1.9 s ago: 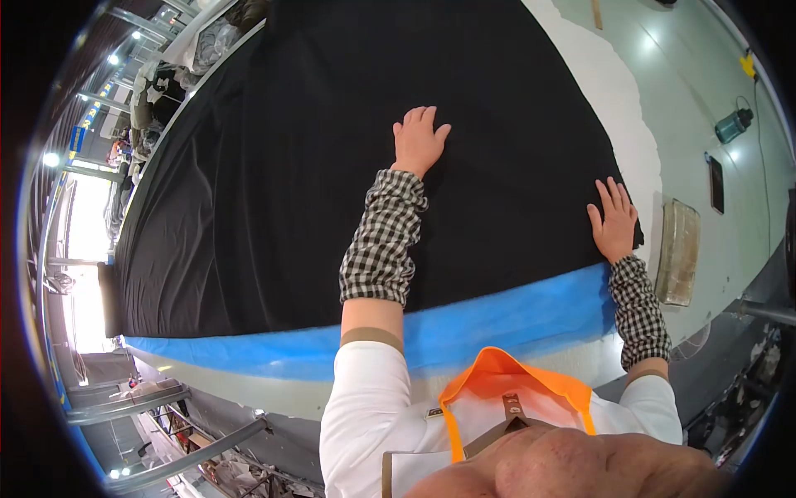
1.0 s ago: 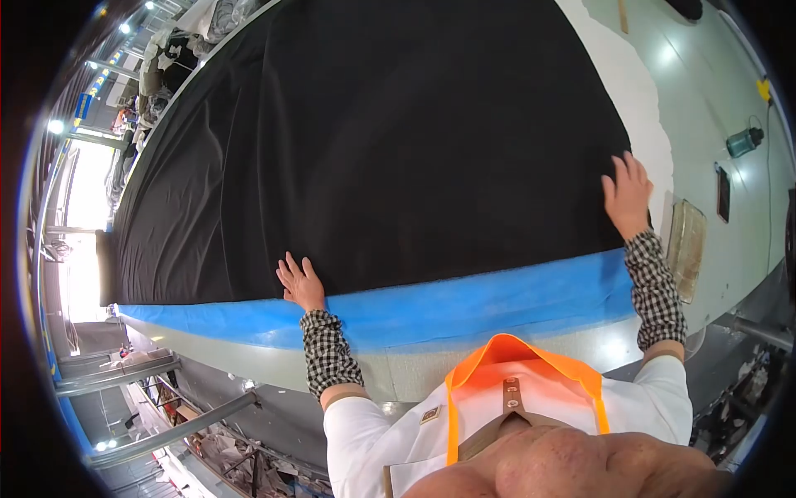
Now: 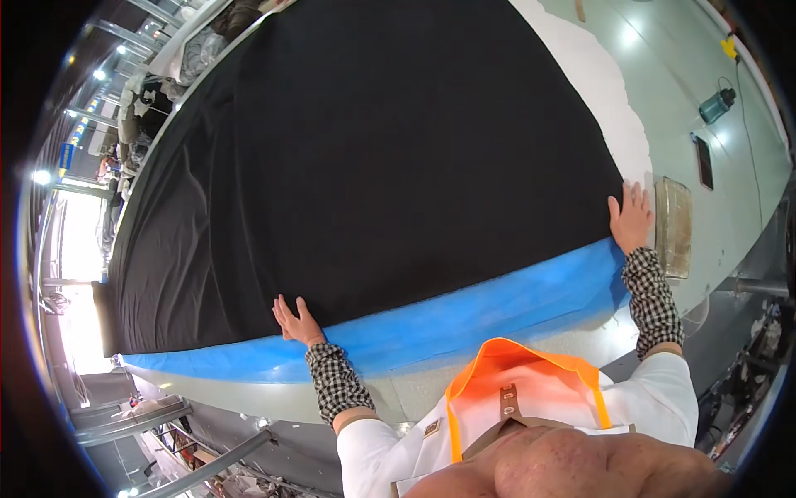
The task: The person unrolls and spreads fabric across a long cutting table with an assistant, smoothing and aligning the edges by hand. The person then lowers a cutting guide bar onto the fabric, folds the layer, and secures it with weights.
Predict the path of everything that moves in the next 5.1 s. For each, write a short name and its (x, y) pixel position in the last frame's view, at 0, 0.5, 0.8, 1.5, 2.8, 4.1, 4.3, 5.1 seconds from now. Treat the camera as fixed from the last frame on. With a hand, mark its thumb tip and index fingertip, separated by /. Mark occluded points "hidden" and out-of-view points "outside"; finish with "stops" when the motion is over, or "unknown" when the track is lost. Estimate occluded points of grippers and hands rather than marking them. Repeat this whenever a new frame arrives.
black fabric sheet: (361, 162) (354, 176) (396, 172) (326, 144) stops
tape-wrapped rectangular weight: (674, 228) (674, 228) (674, 228) (671, 231) (532, 164) (532, 164) hidden hidden
left hand: (298, 299)/(280, 295) (299, 300)/(281, 297) (299, 299)/(283, 295) (297, 298)/(280, 295) (298, 298)/(280, 296) (302, 353)/(290, 341) (304, 440)/(308, 433) (264, 467)/(267, 463)
right hand: (612, 201)/(629, 182) (441, 234)/(433, 203) (583, 219)/(596, 186) (663, 244)/(690, 228) (478, 251)/(474, 218) (406, 266)/(402, 245) (330, 355)/(318, 342) (206, 353)/(204, 345)

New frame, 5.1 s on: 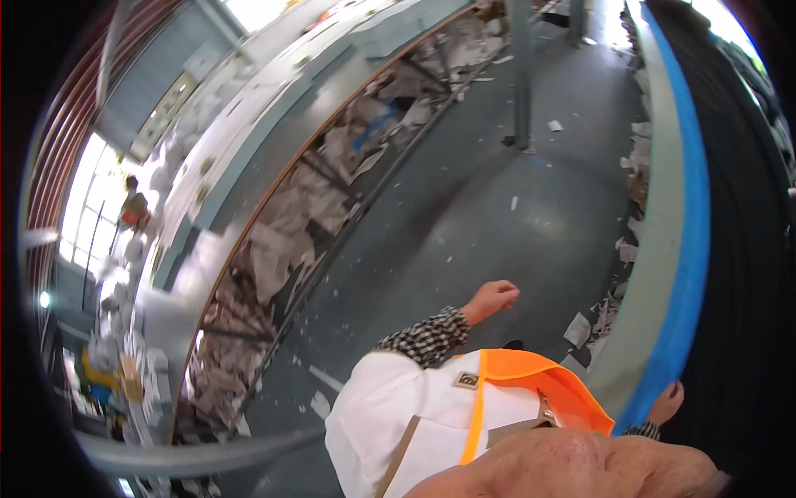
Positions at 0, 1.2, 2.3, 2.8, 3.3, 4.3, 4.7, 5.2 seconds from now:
black fabric sheet: (746, 237) (746, 237) (745, 225) (743, 228) (735, 215) (734, 208) (732, 208) (724, 205)
left hand: (516, 292)/(517, 294) (641, 81)/(643, 87) (718, 133)/(718, 141) (725, 149)/(726, 159) (720, 158)/(725, 164) (727, 161)/(723, 162) (725, 165)/(721, 164) (717, 167)/(716, 172)
right hand: (674, 384)/(679, 382) (727, 201)/(736, 208) (734, 209)/(736, 211) (735, 212)/(733, 215) (734, 219)/(732, 223) (736, 225)/(732, 225) (736, 189)/(737, 193) (723, 186)/(720, 190)

